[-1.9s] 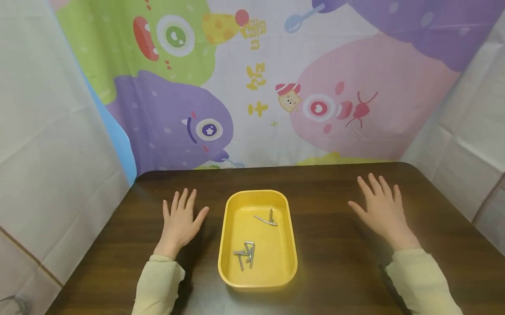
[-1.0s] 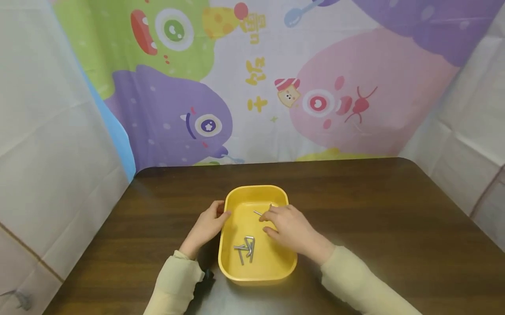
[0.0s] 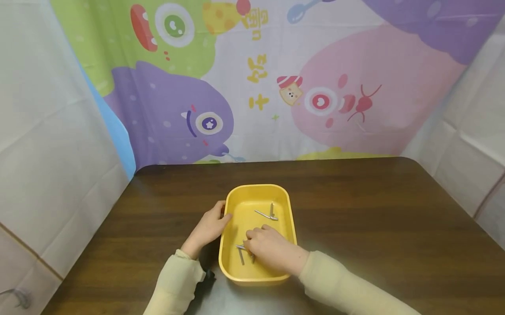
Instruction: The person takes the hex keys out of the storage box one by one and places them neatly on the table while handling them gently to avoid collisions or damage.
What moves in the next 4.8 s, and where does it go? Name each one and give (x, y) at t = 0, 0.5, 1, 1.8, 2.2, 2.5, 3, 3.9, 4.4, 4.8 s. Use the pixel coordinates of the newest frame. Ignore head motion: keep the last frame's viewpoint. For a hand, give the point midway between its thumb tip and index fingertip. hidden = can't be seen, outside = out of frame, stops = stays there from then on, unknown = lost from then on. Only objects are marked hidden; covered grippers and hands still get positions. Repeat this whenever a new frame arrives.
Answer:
small silver hex key: hidden hidden hidden (269, 224) (288, 212) (300, 206) (310, 208) (310, 226) (311, 228) (312, 231)
right hand: (249, 251) (253, 244) (254, 231) (266, 215) (281, 200) (291, 195) (300, 197) (302, 214) (302, 216) (302, 218)

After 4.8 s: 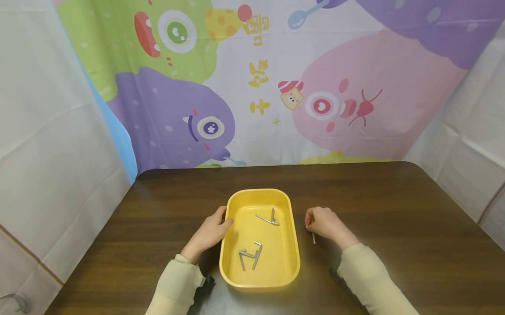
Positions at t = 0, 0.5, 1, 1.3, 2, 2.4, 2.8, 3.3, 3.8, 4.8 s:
right hand: (303, 223) (305, 223) (303, 222) (298, 216) (282, 207) (269, 217) (258, 236) (253, 241) (253, 239) (258, 240)

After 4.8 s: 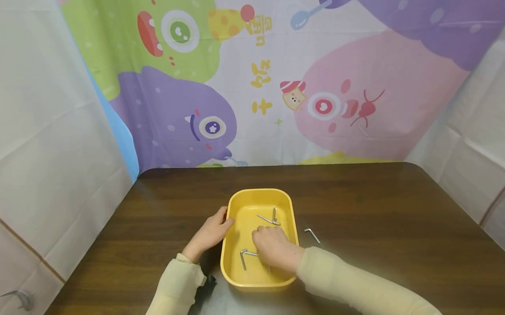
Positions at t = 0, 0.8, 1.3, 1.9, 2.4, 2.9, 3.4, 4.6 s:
long silver hex key: hidden (268, 267) (265, 247) (271, 243) (279, 244) (299, 227) (315, 222) (322, 233)
right hand: (260, 239) (258, 238) (262, 238) (266, 234) (270, 228) (287, 211) (303, 206) (312, 219)

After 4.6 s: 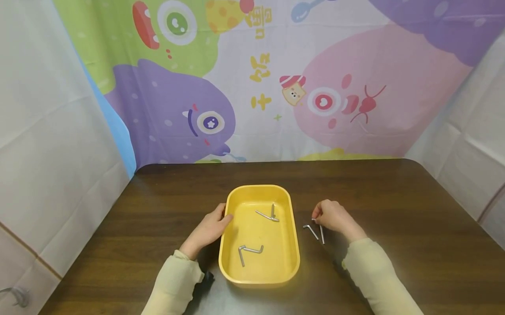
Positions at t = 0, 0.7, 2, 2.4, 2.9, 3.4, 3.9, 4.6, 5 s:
right hand: (311, 216) (312, 219) (305, 207) (301, 205) (290, 210) (279, 219) (263, 236) (256, 249) (256, 248)

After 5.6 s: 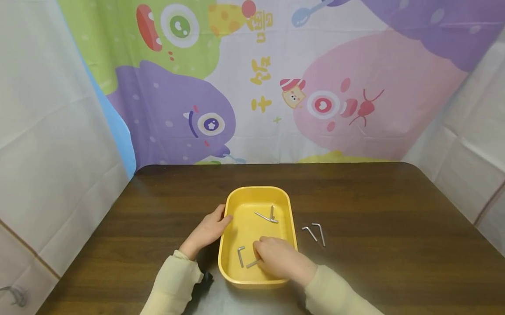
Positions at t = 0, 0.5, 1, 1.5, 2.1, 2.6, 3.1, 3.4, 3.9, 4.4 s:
medium silver hex key: (253, 263) (259, 273) (260, 269) (262, 265) (269, 254) (276, 241) (293, 235) (301, 224) (312, 220) (320, 216)
right hand: (258, 253) (259, 255) (262, 256) (262, 254) (269, 247) (276, 235) (284, 219) (292, 212) (302, 209) (312, 209)

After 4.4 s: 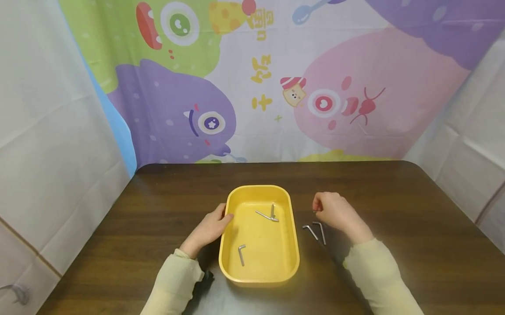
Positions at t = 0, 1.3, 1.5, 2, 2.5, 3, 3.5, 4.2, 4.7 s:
medium silver hex key: (320, 215) (332, 231) stops
right hand: (313, 208) (322, 218) (323, 219) (323, 219) (322, 218) (318, 213) (305, 209) (282, 218) (264, 226)

